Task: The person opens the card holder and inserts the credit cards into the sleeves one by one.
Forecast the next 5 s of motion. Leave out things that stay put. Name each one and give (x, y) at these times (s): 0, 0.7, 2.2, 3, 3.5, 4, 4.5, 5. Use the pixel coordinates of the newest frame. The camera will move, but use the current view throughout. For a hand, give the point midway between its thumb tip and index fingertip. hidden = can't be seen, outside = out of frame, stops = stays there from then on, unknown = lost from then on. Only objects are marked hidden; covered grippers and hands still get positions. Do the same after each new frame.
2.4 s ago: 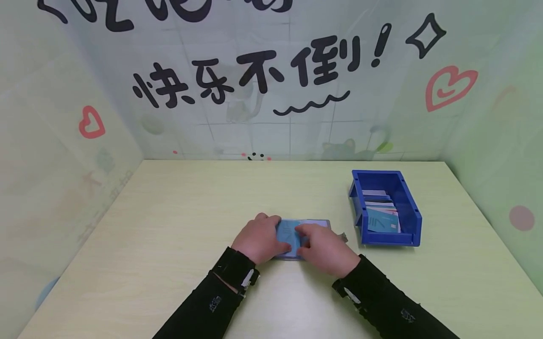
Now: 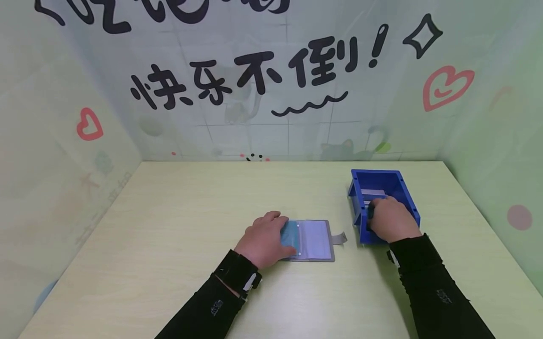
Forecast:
teal credit card: hidden hidden (370, 212) (370, 185) (332, 210) (315, 219) (304, 221) (292, 234)
left hand: (288, 233) (288, 233) (289, 231) (289, 226) (290, 215) (299, 215) (292, 211) (285, 219)
right hand: (364, 214) (365, 211) (367, 202) (368, 182) (333, 194) (317, 204) (309, 212) (314, 228)

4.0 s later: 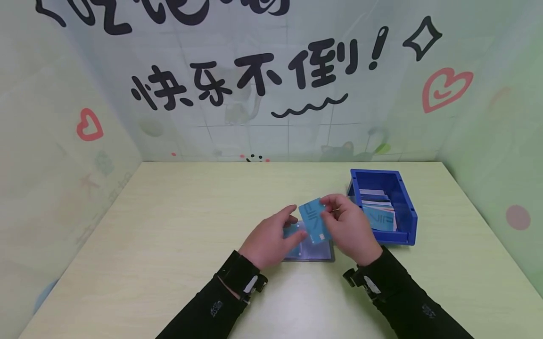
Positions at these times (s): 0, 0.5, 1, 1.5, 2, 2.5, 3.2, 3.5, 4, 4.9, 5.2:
teal credit card: (314, 221) (303, 223) (290, 236) (294, 237) (298, 238) (306, 237) (307, 237) (309, 236) (311, 237) (292, 235) (290, 236)
left hand: (297, 217) (291, 213) (284, 221) (287, 226) (292, 230) (294, 233) (294, 233) (295, 232) (282, 227) (281, 226) (279, 217)
right hand: (316, 206) (308, 215) (313, 230) (313, 231) (312, 229) (314, 222) (315, 223) (312, 227) (312, 226) (293, 232) (292, 236)

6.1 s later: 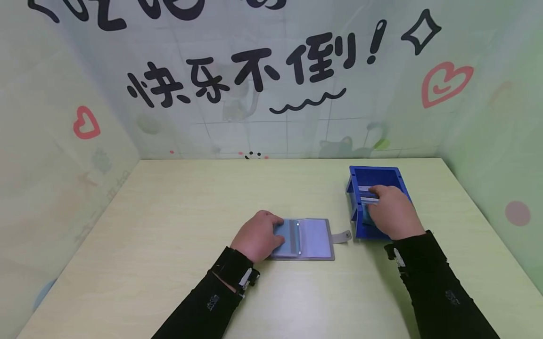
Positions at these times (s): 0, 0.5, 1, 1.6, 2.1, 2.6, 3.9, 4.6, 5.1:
teal credit card: (367, 215) hidden hidden (368, 207) (369, 199) (327, 213) (301, 233) (296, 236) (293, 236)
right hand: (363, 195) (360, 207) (362, 205) (363, 202) (368, 191) (330, 194) (304, 223) (299, 235) (297, 239)

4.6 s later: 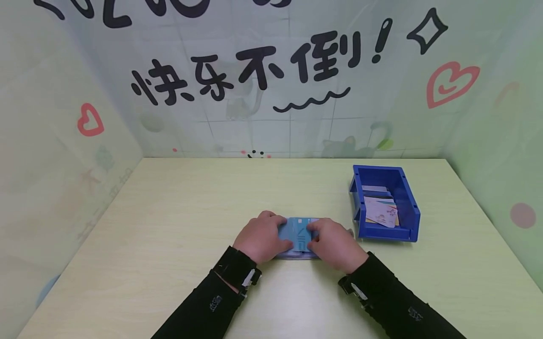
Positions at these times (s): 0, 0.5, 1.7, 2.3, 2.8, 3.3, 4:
teal credit card: (300, 234) (298, 235) (291, 236) (288, 232) hidden hidden hidden
left hand: (285, 230) (288, 230) (287, 229) (282, 216) (287, 211) (291, 210) (297, 233)
right hand: (302, 234) (300, 238) (295, 237) (293, 237) (289, 235) (286, 234) (304, 232)

